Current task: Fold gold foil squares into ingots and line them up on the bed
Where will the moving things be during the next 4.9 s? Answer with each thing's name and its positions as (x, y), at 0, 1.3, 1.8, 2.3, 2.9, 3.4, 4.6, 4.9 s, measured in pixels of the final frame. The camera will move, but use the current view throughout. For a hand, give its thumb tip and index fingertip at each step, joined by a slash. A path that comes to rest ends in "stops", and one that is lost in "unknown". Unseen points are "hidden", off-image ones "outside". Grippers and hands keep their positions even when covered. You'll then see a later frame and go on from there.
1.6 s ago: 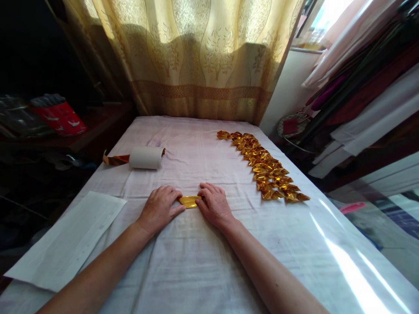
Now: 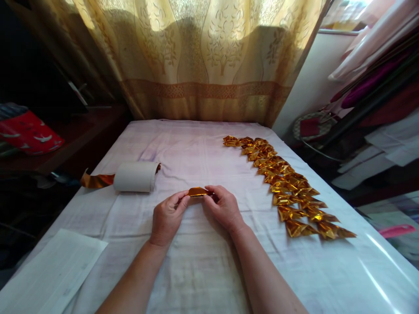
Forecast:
folded gold foil ingot: (198, 192) (193, 196) (193, 197) (192, 199) (193, 199) (192, 199) (196, 195) (202, 188)
left hand: (187, 197)/(188, 193) (182, 196)/(184, 198) (181, 197)/(183, 199) (180, 197)/(182, 202) (181, 198)/(183, 201) (182, 198)/(184, 202) (187, 197)/(187, 195) (188, 199)/(186, 193)
right hand: (208, 196)/(203, 190) (205, 194)/(200, 193) (205, 195)/(199, 196) (205, 198)/(199, 199) (204, 198)/(199, 201) (204, 198)/(198, 202) (208, 196)/(205, 197) (218, 189)/(215, 189)

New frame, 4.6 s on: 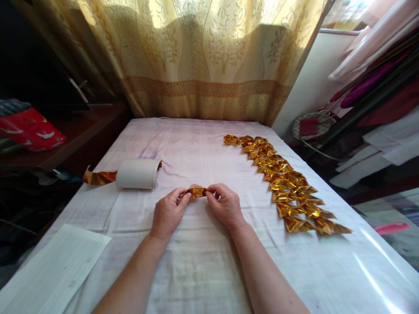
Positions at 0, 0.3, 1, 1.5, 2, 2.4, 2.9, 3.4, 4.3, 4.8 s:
folded gold foil ingot: (198, 191) (204, 185) (233, 150) (233, 146) stops
gold foil sheet with white backing: hidden hidden hidden hidden hidden hidden (137, 172) (140, 173) (195, 216) (195, 220)
left hand: (188, 194)/(189, 192) (189, 195)/(187, 190) (185, 194)/(188, 193) (185, 195)/(188, 194) (156, 180)/(144, 171) (153, 184)/(142, 172) (148, 183)/(148, 185) (150, 181)/(148, 179) (189, 196)/(192, 192) (188, 205)/(186, 202)
right hand: (209, 193)/(206, 193) (218, 186)/(215, 186) (242, 151)/(243, 152) (241, 148)/(241, 148) (211, 181)/(206, 181) (211, 185)/(206, 185) (211, 187)/(206, 188) (214, 188)/(208, 187) (214, 223)/(206, 224) (209, 217)/(205, 221)

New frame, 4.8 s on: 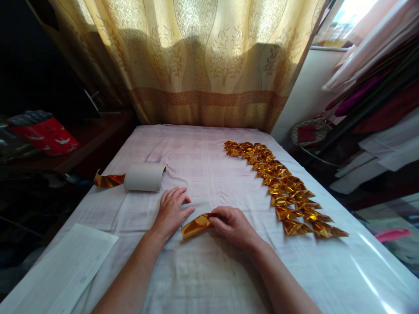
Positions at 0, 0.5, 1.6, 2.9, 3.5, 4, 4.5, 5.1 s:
gold foil sheet with white backing: (197, 222) (197, 213) (203, 213) (203, 218) (205, 218) (200, 218) (201, 218) (206, 218)
left hand: (190, 207)/(189, 205) (191, 199)/(192, 197) (195, 204)/(193, 207) (194, 207)/(193, 207) (198, 221)/(195, 218) (197, 222)/(195, 221) (199, 228)/(194, 220) (206, 227)/(195, 216)
right hand: (211, 219)/(207, 222) (208, 207)/(206, 207) (213, 202)/(215, 204) (215, 206)/(214, 210) (217, 208)/(215, 211) (205, 217)/(202, 220) (209, 227)/(209, 222) (222, 228)/(220, 222)

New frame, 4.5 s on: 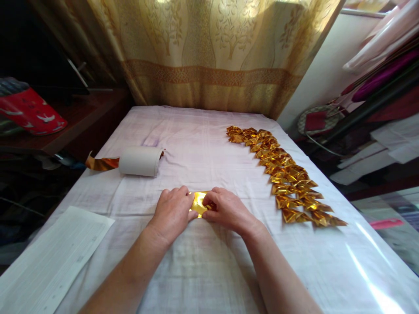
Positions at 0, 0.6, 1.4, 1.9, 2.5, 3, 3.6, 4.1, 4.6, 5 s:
gold foil sheet with white backing: (199, 204) (204, 204) (201, 204) (198, 205) (200, 204) (205, 191) (206, 193) (205, 194) (205, 198) (202, 198)
left hand: (197, 213)/(192, 206) (204, 213)/(193, 202) (185, 216)/(194, 201) (181, 213)/(193, 203) (180, 213)/(193, 202) (220, 239)/(212, 203) (214, 242)/(211, 205) (207, 227)/(198, 207) (204, 200)/(202, 184) (203, 206)/(197, 185)
right hand: (206, 212)/(207, 208) (220, 214)/(218, 209) (220, 214)/(217, 208) (208, 194)/(203, 186) (203, 198)/(209, 182) (212, 189)/(218, 177) (214, 188)/(218, 176) (214, 189)/(218, 176) (208, 192)/(209, 179) unknown

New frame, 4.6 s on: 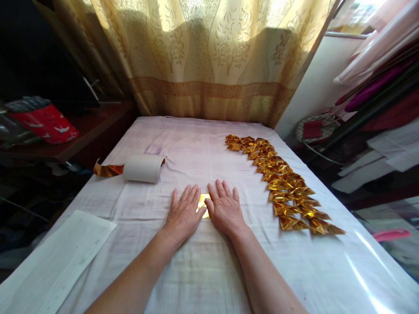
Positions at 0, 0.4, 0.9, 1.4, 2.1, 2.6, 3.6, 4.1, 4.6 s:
left hand: (203, 206)/(201, 191) (202, 213)/(196, 191) (189, 215)/(188, 193) (193, 219)/(195, 211) (191, 213)/(193, 212) (188, 207)/(186, 211) stops

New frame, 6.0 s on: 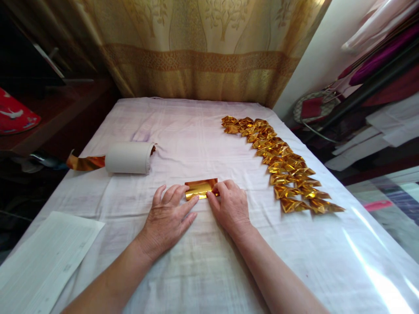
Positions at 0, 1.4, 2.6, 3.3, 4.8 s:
left hand: (192, 210)/(198, 200) (196, 217)/(196, 197) (205, 223)/(205, 198) (193, 225)/(183, 203) (190, 210)/(190, 192)
right hand: (210, 192)/(214, 193) (212, 210)/(214, 190) (207, 214)/(208, 192) (209, 208)/(208, 193) (214, 194)/(208, 190)

